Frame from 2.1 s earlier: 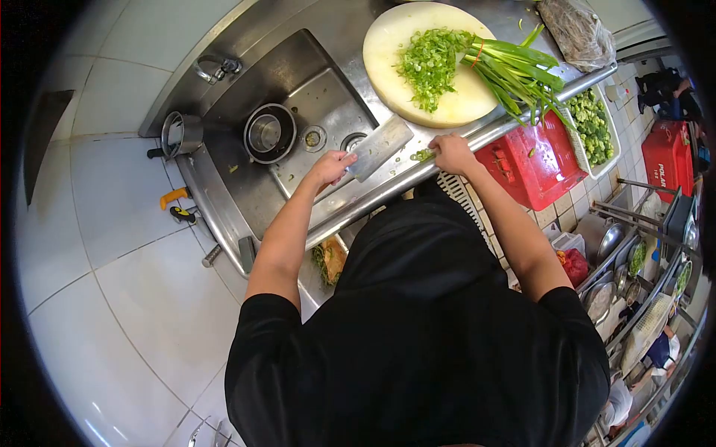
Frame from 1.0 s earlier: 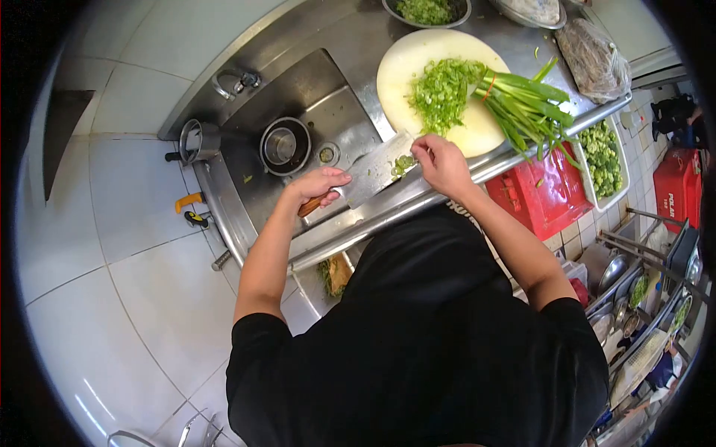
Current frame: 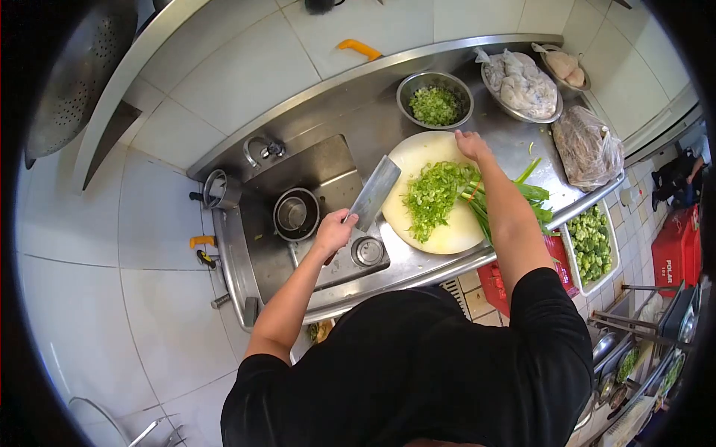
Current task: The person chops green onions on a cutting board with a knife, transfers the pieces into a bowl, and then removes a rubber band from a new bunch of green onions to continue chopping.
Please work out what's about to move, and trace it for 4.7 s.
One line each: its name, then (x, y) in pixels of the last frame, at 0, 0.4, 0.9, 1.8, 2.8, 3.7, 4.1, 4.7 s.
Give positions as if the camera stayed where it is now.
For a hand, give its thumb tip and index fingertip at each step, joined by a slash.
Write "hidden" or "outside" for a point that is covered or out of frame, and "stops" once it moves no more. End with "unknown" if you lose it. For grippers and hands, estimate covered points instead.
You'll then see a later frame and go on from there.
cleaver with wooden handle: (370, 201) (371, 182) (395, 195) (400, 234) (411, 114) (391, 165) (410, 166) (414, 177)
pile of chopped green onions: (433, 194) (433, 194) (426, 209) (431, 198) (436, 85) (434, 194) (431, 192) (427, 211)
left hand: (357, 214)/(354, 225) (357, 203)/(352, 208) (380, 213)/(383, 201) (404, 245)/(406, 249) (416, 129)/(414, 129) (375, 183)/(376, 176) (389, 178)/(400, 169) (390, 179)/(407, 173)
right hand: (456, 130)/(463, 133) (423, 185)/(437, 160) (402, 242)/(442, 212) (409, 212)/(427, 198) (422, 85)/(435, 79) (453, 181)/(457, 181) (430, 221)/(429, 212) (464, 228)/(466, 224)

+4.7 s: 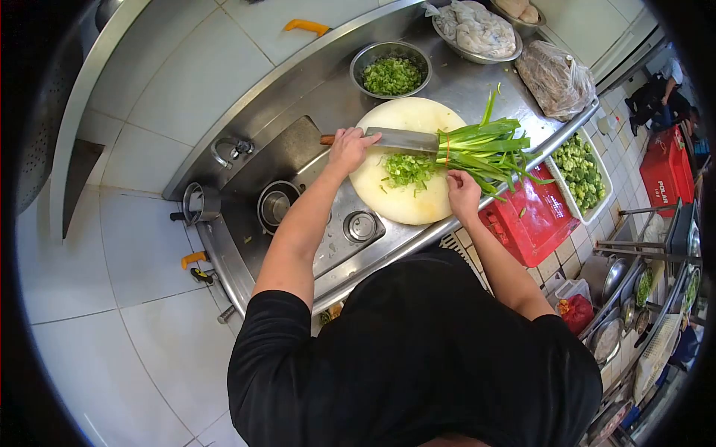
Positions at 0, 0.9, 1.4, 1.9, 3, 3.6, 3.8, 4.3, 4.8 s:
cleaver with wooden handle: (388, 139) (360, 149) (336, 162) (373, 193) (360, 85) (368, 150) stops
bunch of green onions: (483, 151) (483, 151) (483, 151) (483, 151) (483, 151) (480, 155) (479, 167) (452, 172) (450, 170)
pile of chopped green onions: (409, 170) (401, 171) (397, 171) (394, 172) (382, 49) (393, 76) stops
left hand: (365, 146)/(381, 136) (339, 172)/(346, 159) (327, 180)/(323, 186) (368, 202)/(369, 211) (359, 100)/(359, 106) (375, 187)/(375, 164) (401, 181)/(391, 162) (408, 191)/(415, 158) (413, 185)/(413, 154)
right hand: (451, 177)/(452, 173) (404, 174)/(426, 155) (397, 168)/(417, 147) (383, 179)/(397, 155) (375, 42)/(379, 39) (461, 169)/(457, 121) (461, 186)/(462, 139) (427, 190)/(424, 145) (420, 191)/(427, 160)

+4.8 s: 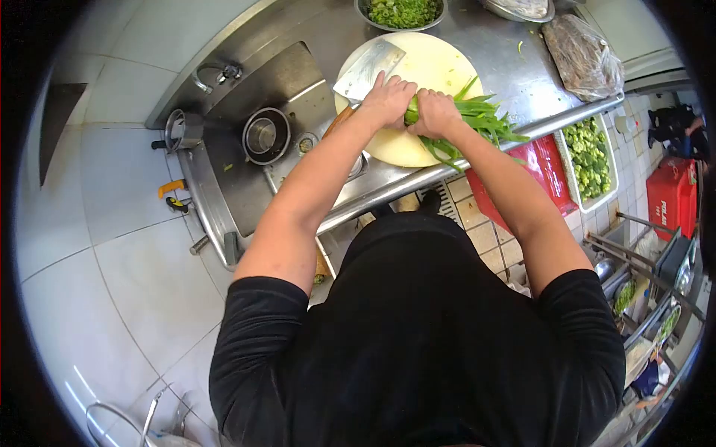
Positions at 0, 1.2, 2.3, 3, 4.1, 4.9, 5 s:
red rubber band: hidden hidden hidden hidden (428, 127) (430, 122) (434, 113)
left hand: (405, 124)/(411, 91) (393, 96)/(386, 97) (409, 99)/(401, 88) (417, 74)/(416, 80) (441, 141)/(437, 141) (437, 150)/(430, 146) (432, 144)/(427, 135)

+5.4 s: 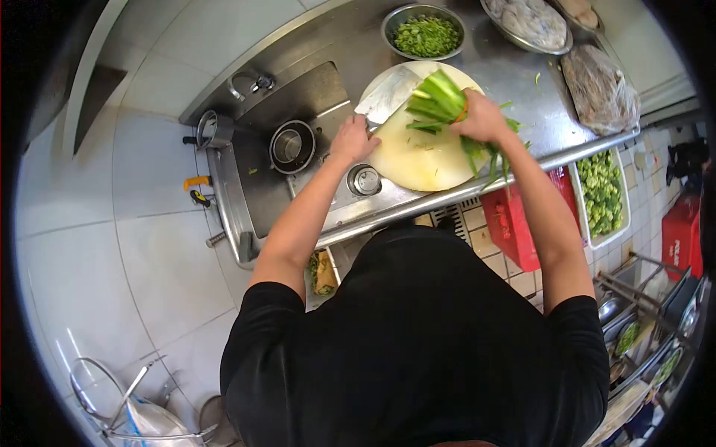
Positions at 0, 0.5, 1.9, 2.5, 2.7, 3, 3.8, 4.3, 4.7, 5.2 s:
cleaver with wooden handle: (379, 104) (392, 120) (399, 153) (386, 152) (390, 152) (389, 154) (397, 160) (401, 163) (407, 167) (409, 171)
bunch of green onions: (464, 114) (475, 94) (482, 101) stops
red rubber band: (463, 112) hidden (467, 90) stops
short green onion stalk pieces: (424, 127) (424, 127) (421, 153) (391, 154) (395, 153) (403, 154) (414, 157) stops
left hand: (375, 138)/(363, 119) (366, 143)/(376, 129) (379, 189)/(377, 181) (361, 184)/(362, 172) (361, 189)/(363, 176) (364, 190)/(365, 180) (378, 194)/(374, 187) (384, 196)/(378, 189) (390, 197)/(384, 190) (394, 200)/(386, 196)
right hand: (453, 126)/(465, 100) (465, 104)/(478, 76) (426, 161)/(429, 143) (409, 155)/(411, 151) (408, 159)/(409, 154) (408, 160)/(409, 155) (416, 165)/(414, 161) (418, 166)/(418, 162) (425, 169)/(422, 166) (428, 171)/(427, 169)

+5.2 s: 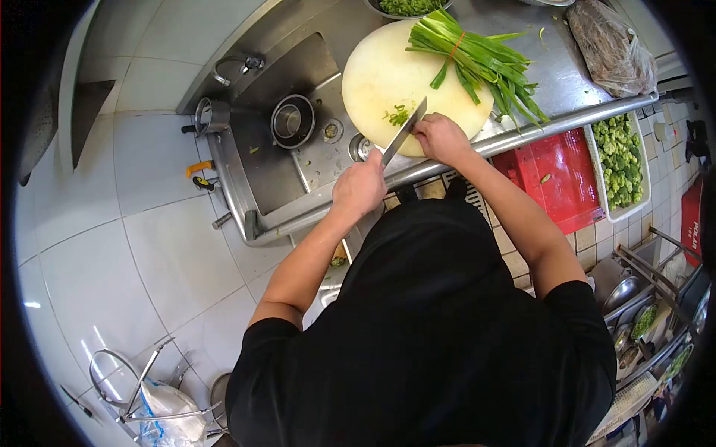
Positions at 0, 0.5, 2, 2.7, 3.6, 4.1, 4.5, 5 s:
cleaver with wooden handle: (401, 136) (378, 126) (356, 60) (357, 96) (372, 100) (377, 101) (379, 95) (385, 104)
bunch of green onions: (475, 57) (475, 57) (475, 57) (460, 83) (446, 104) (447, 110) (439, 109) (444, 112)
left hand: (383, 169)/(375, 165) (367, 154)/(362, 148) (347, 80)/(349, 79) (352, 118)/(346, 115) (362, 135)/(361, 121) (370, 144)/(364, 134) (369, 141)/(364, 133) (372, 149)/(368, 139)
right hand: (421, 135)/(420, 133) (432, 135)/(432, 130) (450, 86)/(448, 85) (437, 86)/(440, 39) (413, 90)/(410, 84) (407, 106)/(402, 100) stops

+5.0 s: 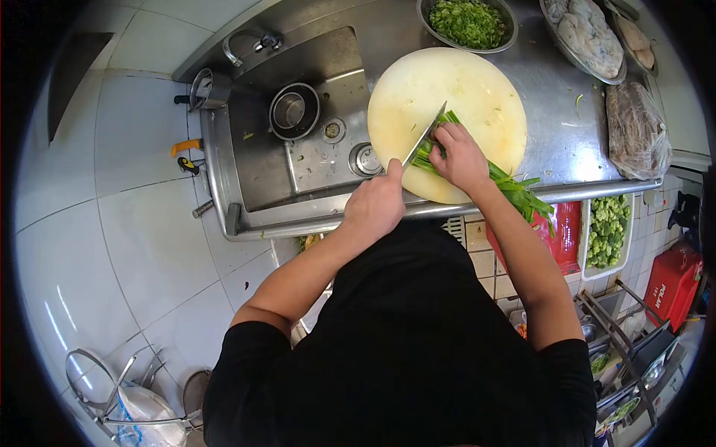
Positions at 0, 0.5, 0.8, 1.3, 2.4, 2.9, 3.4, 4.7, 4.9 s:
cleaver with wooden handle: (420, 142) (432, 117) (413, 149) (431, 127) (441, 125) (418, 145) (434, 134) (432, 96) (430, 112)
bunch of green onions: (474, 165) (474, 164) (474, 165) (473, 166) (476, 169) (479, 169) (478, 170) (484, 174) (500, 167)
left hand: (394, 187)/(392, 175) (411, 157)/(407, 143) (389, 195)/(387, 180) (405, 169)/(400, 157) (413, 165)/(412, 152) (395, 180)/(392, 163) (408, 165)/(402, 154) (414, 124)/(404, 117) (409, 140)/(401, 130)
right hand: (438, 148)/(438, 137) (441, 146)/(441, 135) (441, 147)/(444, 137) (441, 145)/(445, 136) (441, 147)/(444, 138) (445, 143)/(453, 130) (444, 145)/(451, 132) (446, 172)/(451, 140) (472, 160)/(477, 129)

